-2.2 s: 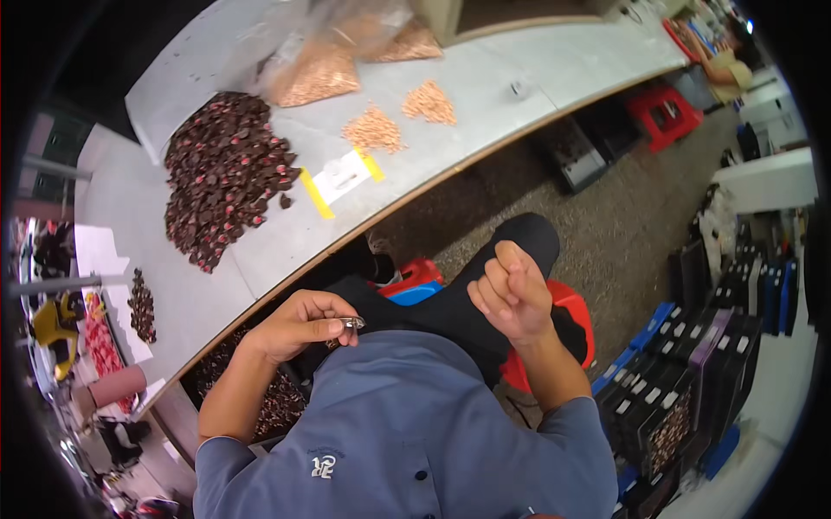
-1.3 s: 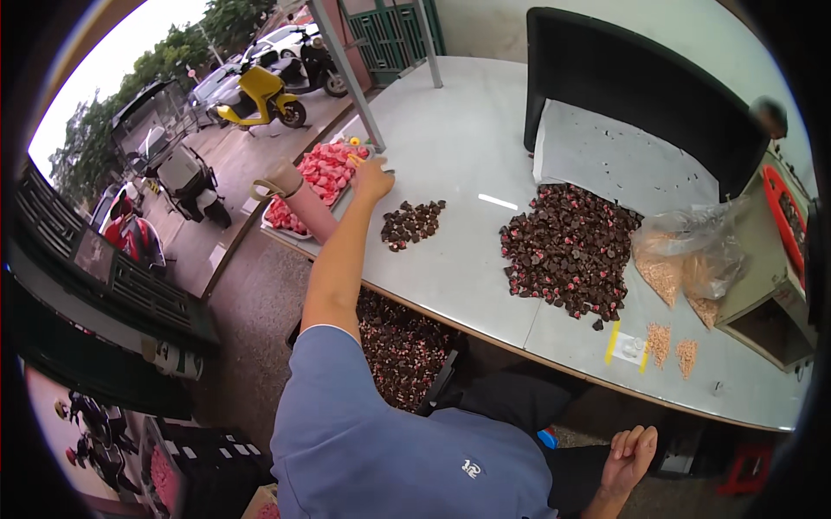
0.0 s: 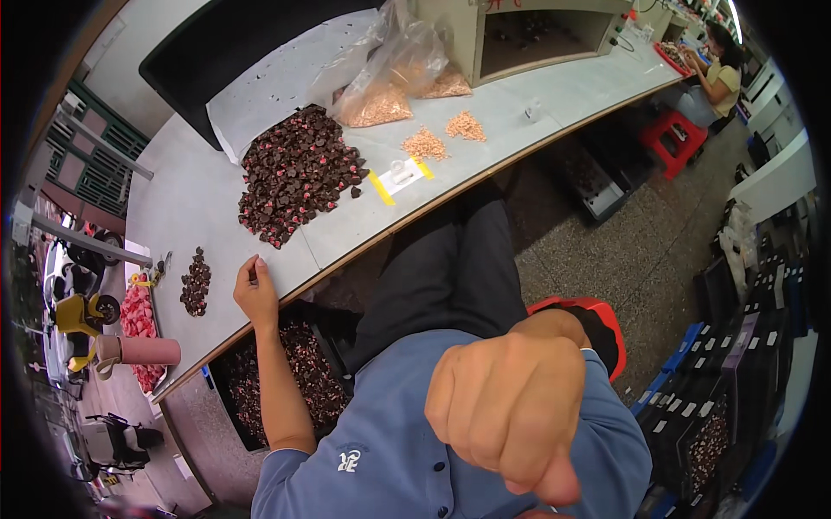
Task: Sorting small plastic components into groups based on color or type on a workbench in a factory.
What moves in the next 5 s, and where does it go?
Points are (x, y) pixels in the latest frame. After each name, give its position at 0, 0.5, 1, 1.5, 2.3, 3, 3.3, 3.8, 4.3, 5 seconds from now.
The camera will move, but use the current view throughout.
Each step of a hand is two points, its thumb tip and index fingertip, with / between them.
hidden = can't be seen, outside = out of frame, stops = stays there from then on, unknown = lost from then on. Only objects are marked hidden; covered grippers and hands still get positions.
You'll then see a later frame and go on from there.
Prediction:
left hand: (259, 260)/(257, 257) (255, 263)/(251, 260) (255, 263)/(252, 260) (269, 261)/(266, 258) (345, 201)/(342, 189) (371, 209)/(363, 199) (369, 215)/(364, 210) (374, 226)/(380, 225) (379, 231)/(386, 233) (376, 231)/(382, 238)
right hand: (558, 505)/(525, 486) (574, 457)/(541, 432) (542, 439)/(536, 419) (469, 313)/(485, 300) (506, 240)/(522, 241) (462, 161)/(468, 157) (462, 161)/(470, 159) (421, 212)/(425, 209) (389, 232)/(394, 231) (389, 231)/(387, 225)

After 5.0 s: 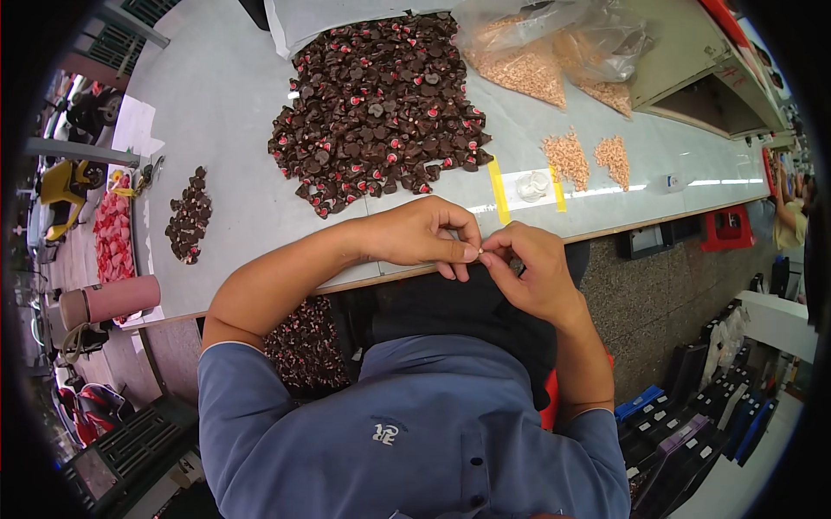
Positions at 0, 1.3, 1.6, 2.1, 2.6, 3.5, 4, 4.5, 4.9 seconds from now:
tiny peach plastic peg: (480, 250) (542, 217) (545, 205) (550, 188) (496, 227) hidden hidden hidden hidden
left hand: (476, 251)/(475, 255) (478, 247)/(486, 243) (480, 236)/(489, 232) (481, 234)/(493, 226) (480, 225)/(491, 218) (477, 228)/(487, 220) (469, 231)/(476, 222) stops
right hand: (490, 253)/(493, 247) (553, 220)/(555, 217) (564, 193)/(568, 192) (564, 191)/(567, 191) (511, 230)/(514, 228) (525, 228)/(530, 220) (618, 184)/(623, 183) (616, 177)/(619, 175) (610, 181)/(614, 180)

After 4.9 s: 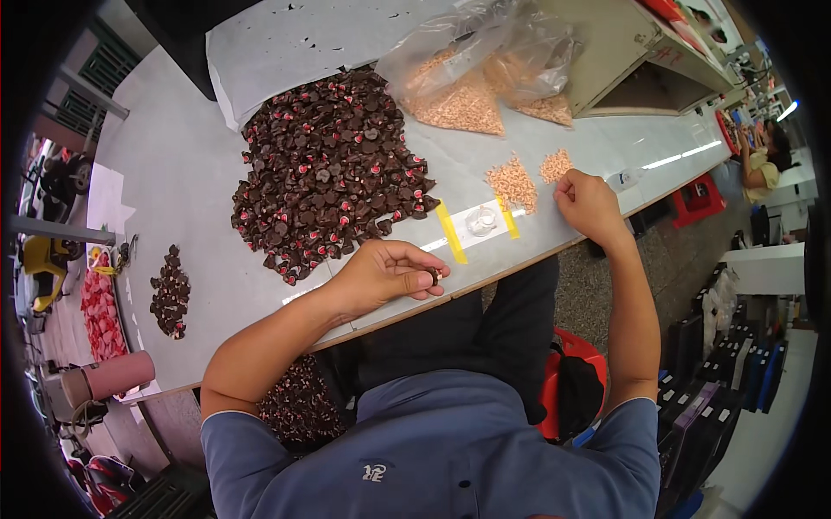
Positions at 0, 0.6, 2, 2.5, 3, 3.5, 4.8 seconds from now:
dark brown plastic piece: (434, 275) (443, 290) (445, 276) (443, 274) (443, 272) (437, 280) hidden
tiny peach plastic peg: hidden (445, 277) (498, 216) (481, 245) (447, 269) hidden hidden
left hand: (431, 276)/(438, 265) (439, 278)/(443, 278) (440, 279)/(451, 273) (439, 274)/(451, 268) (438, 272)/(449, 264) (435, 275)/(446, 274) (271, 264)/(265, 251)
right hand: (563, 193)/(567, 192) (451, 279)/(458, 275) (510, 214)/(513, 211) (495, 243)/(494, 239) (461, 268)/(461, 265) (447, 270)/(456, 257) (556, 223)/(559, 226)

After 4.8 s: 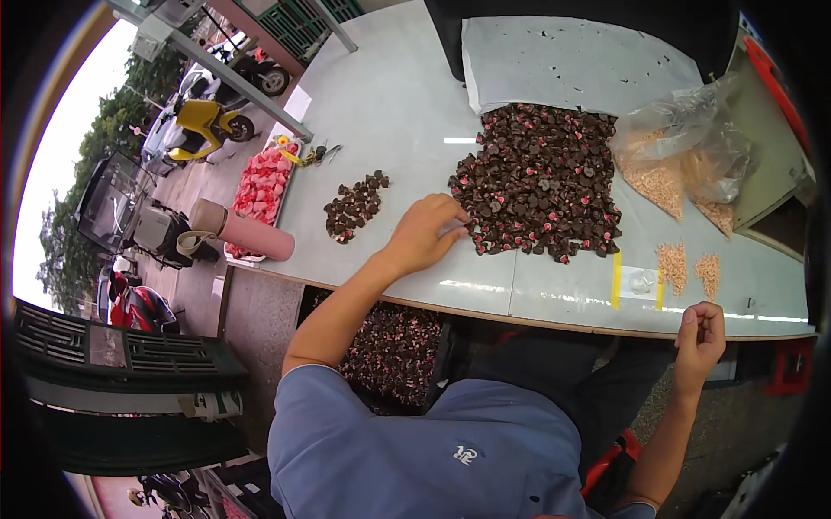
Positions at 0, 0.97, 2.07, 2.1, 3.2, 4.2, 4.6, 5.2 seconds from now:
dark brown plastic piece: hidden (443, 221) (577, 305) (579, 308) (583, 325) hidden hidden hidden
left hand: (462, 231)/(463, 218) (441, 228)/(441, 213) (575, 305)/(580, 299) (579, 308)/(585, 304) (587, 319)/(584, 322) (588, 321)/(581, 321) (585, 324)/(578, 324) (591, 320)/(585, 321)
right hand: (690, 309)/(691, 314) (690, 304)/(691, 304) (641, 322)/(647, 316) (632, 321)/(639, 314) (596, 323)/(598, 318) (592, 326)/(597, 321) (590, 327)/(594, 322) (607, 323)/(611, 317)

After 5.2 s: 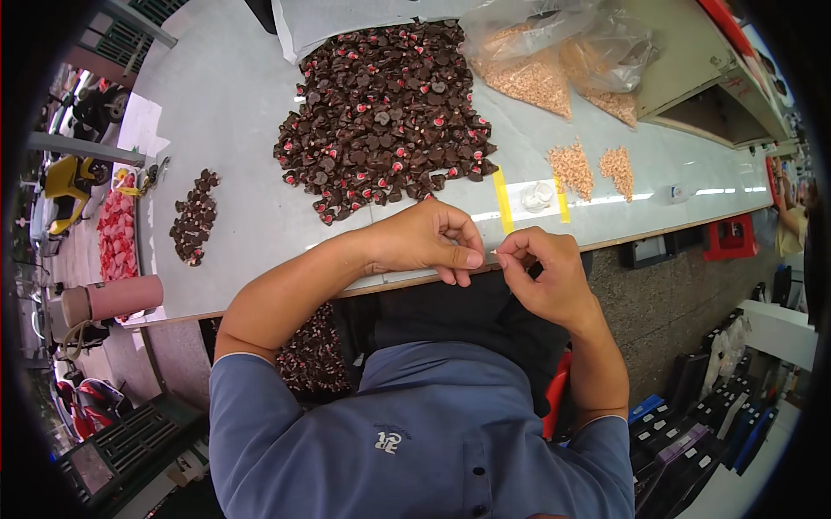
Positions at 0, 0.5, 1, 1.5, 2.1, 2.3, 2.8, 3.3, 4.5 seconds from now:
dark brown plastic piece: hidden hidden (481, 232) (482, 235) (472, 231) (476, 232) (468, 234) (468, 237) (472, 261)
tiny peach plastic peg: (493, 253) (551, 201) (546, 203) (489, 236) (478, 231) hidden hidden hidden hidden
left hand: (483, 260)/(477, 259) (480, 253)/(484, 245) (478, 234)/(490, 226) (477, 233)/(485, 228) (470, 229)/(479, 223) (472, 231)/(481, 224) (470, 233)/(470, 224) (465, 236)/(472, 227) (476, 250)/(476, 251)
right hand: (504, 255)/(507, 249) (565, 201)/(568, 199) (562, 205)/(563, 203) (502, 239)/(506, 236) (490, 240)/(488, 238) (564, 216)/(563, 213) (621, 199)/(626, 195) (623, 192)/(626, 190) (490, 251)/(492, 245)

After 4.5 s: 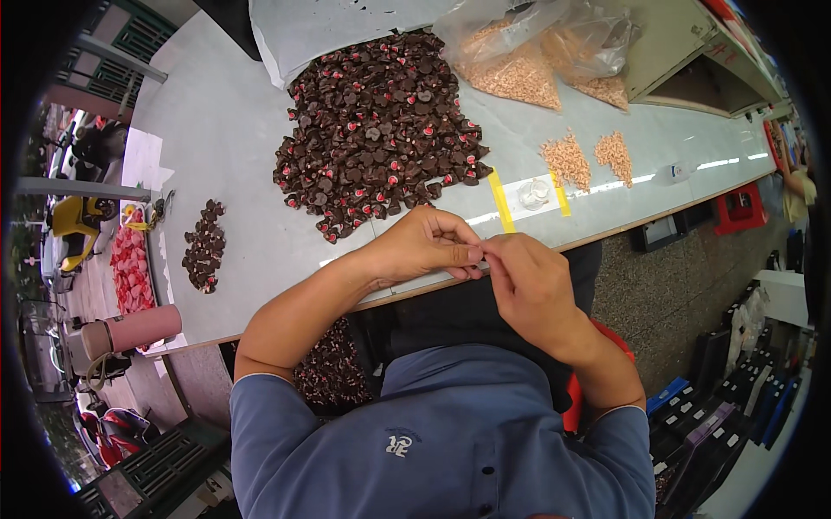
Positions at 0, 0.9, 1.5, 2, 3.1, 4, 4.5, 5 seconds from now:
dark brown plastic piece: (478, 265) (482, 260) (485, 257) (483, 247) (478, 249) (465, 241) (238, 190) hidden
tiny peach plastic peg: (483, 250) (485, 259) (548, 191) (538, 210) (482, 248) hidden hidden hidden
left hand: (480, 254)/(480, 254) (482, 264)/(483, 263) (484, 252)/(492, 247) (481, 241)/(493, 238) (478, 242)/(488, 243) (461, 241)/(472, 232) (241, 191)/(232, 173) (228, 206)/(223, 200)
right hand: (493, 254)/(494, 248) (497, 261)/(499, 257) (561, 192)/(564, 191) (549, 210)/(551, 208) (492, 241)/(500, 225) (575, 221)/(580, 219) (595, 213)/(599, 218) unknown

